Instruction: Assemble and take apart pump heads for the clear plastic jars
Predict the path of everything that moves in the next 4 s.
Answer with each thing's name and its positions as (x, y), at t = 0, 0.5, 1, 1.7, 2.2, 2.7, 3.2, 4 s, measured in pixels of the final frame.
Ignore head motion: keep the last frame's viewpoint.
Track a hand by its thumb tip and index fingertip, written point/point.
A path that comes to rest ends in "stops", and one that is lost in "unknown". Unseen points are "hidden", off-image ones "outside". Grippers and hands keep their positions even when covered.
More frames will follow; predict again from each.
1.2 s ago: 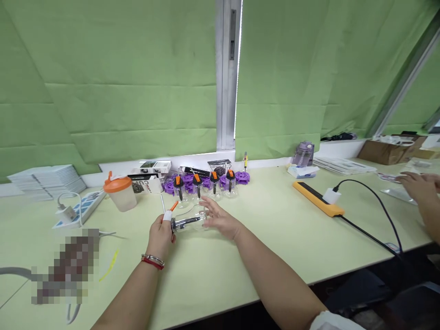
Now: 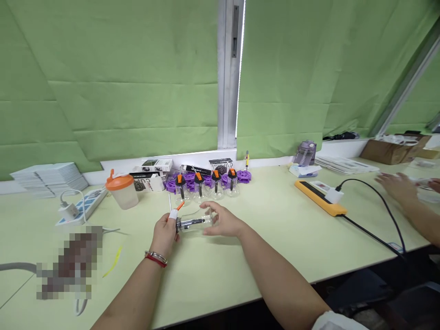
clear plastic jar: (199, 221) (200, 220) (245, 183) (255, 189) stops
black pump head with metal spout: (178, 225) (170, 224) (167, 222) (173, 224) (176, 224) (186, 222) (191, 215) (198, 222)
orange pump lever: (180, 206) (171, 205) (166, 204) (176, 205) (178, 207) (189, 208) (193, 237) (205, 240)
black pump tube: (196, 222) (189, 218) (183, 214) (192, 220) (195, 220) (201, 220) (207, 216) (210, 222)
left hand: (178, 212)/(178, 221) (170, 213)/(170, 220) (165, 213)/(166, 218) (174, 213)/(173, 219) (176, 213)/(175, 221) (182, 215)/(181, 208) (195, 217)/(195, 214) (204, 218)/(203, 226)
right hand: (202, 231)/(200, 209) (205, 236)/(200, 206) (247, 190)/(250, 180) (249, 197)/(262, 189) (248, 187)/(258, 180) (208, 219)/(202, 221) (213, 217)/(209, 220) (214, 223)/(210, 217)

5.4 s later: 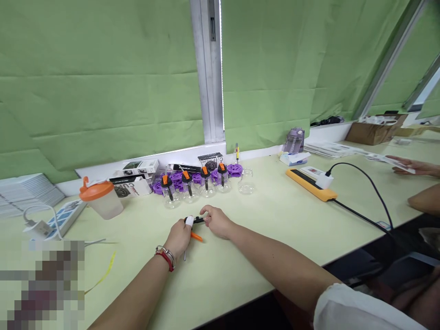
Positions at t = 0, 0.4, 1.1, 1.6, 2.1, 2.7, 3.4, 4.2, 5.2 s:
black pump head with metal spout: (188, 221) (188, 221) (188, 221) (187, 221) (182, 227) (166, 229) (163, 228) (162, 227) (166, 226)
orange pump lever: (196, 237) (196, 237) (196, 236) (196, 237) (185, 244) (163, 246) (166, 247) (166, 246) (174, 245)
black pump tube: (200, 219) (200, 219) (200, 219) (200, 220) (199, 225) (193, 229) (219, 217) (223, 219) (221, 214)
left hand: (193, 217)/(191, 227) (191, 218)/(191, 227) (191, 217)/(191, 227) (191, 218)/(191, 227) (187, 220)/(187, 228) (172, 228)/(171, 229) (171, 228)/(166, 232) (172, 227)/(166, 232) (174, 228)/(170, 225)
right hand: (205, 219)/(201, 216) (206, 218)/(201, 216) (206, 219)/(201, 216) (205, 219)/(201, 214) (204, 225)/(201, 227) (193, 234)/(191, 232) (216, 220)/(214, 217) (197, 219)/(196, 224) (223, 218)/(224, 217)

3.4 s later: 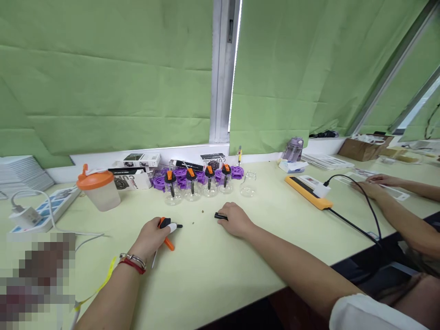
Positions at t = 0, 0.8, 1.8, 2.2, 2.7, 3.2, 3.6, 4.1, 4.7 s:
black pump tube: (221, 216) (226, 219) (223, 214) (232, 208) (233, 208) (230, 211) (229, 211) (225, 211) (225, 211)
left hand: (174, 224)/(168, 228) (176, 224)/(168, 228) (177, 224)/(171, 221) (178, 222)/(171, 220) (178, 223)/(169, 216) (211, 229)/(213, 224) (223, 216)/(225, 218) (216, 217)/(220, 219) (218, 214)/(222, 217)
right hand: (219, 220)/(216, 216) (199, 217)/(197, 222) (226, 218)/(226, 217) (235, 207)/(231, 206) (237, 205)/(232, 204) (236, 208)/(233, 207) (235, 209)/(232, 208) (231, 212)/(229, 212) (226, 212)/(221, 210)

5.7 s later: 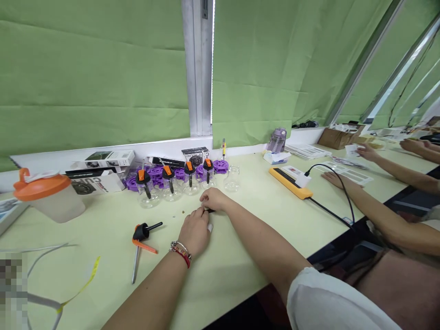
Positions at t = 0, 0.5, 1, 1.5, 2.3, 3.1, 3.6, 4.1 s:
black pump head with metal spout: (142, 232) (142, 232) (142, 232) (142, 232) (142, 232) (141, 234) (154, 233) (164, 245)
orange pump lever: (144, 246) (144, 246) (144, 246) (144, 246) (144, 246) (145, 250) (146, 262) (145, 276)
left hand: (209, 225)/(210, 216) (209, 224)/(210, 217) (208, 224)/(210, 216) (209, 223)/(210, 215) (209, 224)/(210, 216) (146, 222)/(137, 223) (158, 239)/(160, 230) (164, 255)/(173, 248)
right hand: (203, 206)/(200, 203) (205, 203)/(204, 200) (206, 202)/(205, 200) (207, 202)/(203, 202) (207, 204)/(205, 205) (203, 196)/(203, 200) (168, 236)/(165, 243) (168, 236)/(173, 237)

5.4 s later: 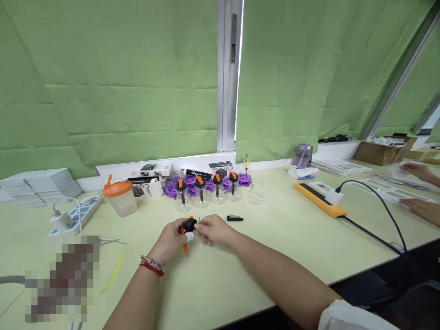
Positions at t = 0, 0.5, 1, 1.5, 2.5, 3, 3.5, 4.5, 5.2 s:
black pump head with metal spout: (190, 225) (211, 216) (226, 201) (221, 206) (151, 224) (153, 224) (144, 230) hidden hidden
orange pump lever: (185, 245) (190, 237) (186, 231) stops
clear jar with black and orange pump head: (182, 196) (182, 196) (182, 196) (182, 196) (182, 196) (182, 196) (182, 196) (182, 192) (183, 210)
left hand: (193, 234)/(194, 222) (198, 231)/(197, 226) (185, 223)/(186, 224) (182, 217)/(181, 213) (153, 240)/(152, 238) (143, 222)/(147, 209) (140, 237)/(145, 230) (183, 195)/(178, 177) (171, 193)/(170, 179)
right hand: (198, 226)/(199, 235) (213, 220)/(215, 225) (227, 206)/(229, 210) (222, 211)/(223, 215) (217, 213)/(216, 219) (219, 213)/(217, 217) (217, 216)/(215, 220) (216, 217)/(212, 221) (226, 202)/(222, 208)

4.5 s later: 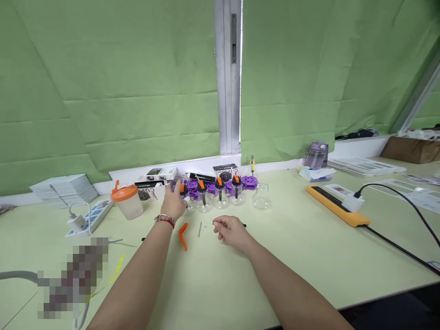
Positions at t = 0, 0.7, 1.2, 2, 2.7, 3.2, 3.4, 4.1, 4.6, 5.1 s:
clear jar with black and orange pump head: (184, 196) (184, 215) (188, 271) (185, 264) (184, 265) (181, 265) (181, 263) (179, 259) (178, 258) (197, 237)
left hand: (184, 200)/(179, 181) (168, 199)/(169, 185) (189, 241)/(194, 231) (184, 235)/(189, 229) (184, 235)/(189, 229) (182, 233)/(187, 228) (181, 232)/(186, 226) (175, 229)/(181, 224) (175, 229)/(180, 224) (172, 224)/(177, 217)
right hand: (215, 223)/(212, 227) (225, 208)/(222, 214) (215, 219)/(220, 233) (213, 220)/(215, 227) (211, 225)/(215, 227) (213, 218)/(216, 228) (214, 221)/(216, 221) (217, 229)/(210, 228) (218, 228)/(214, 232) (214, 217)/(204, 230)

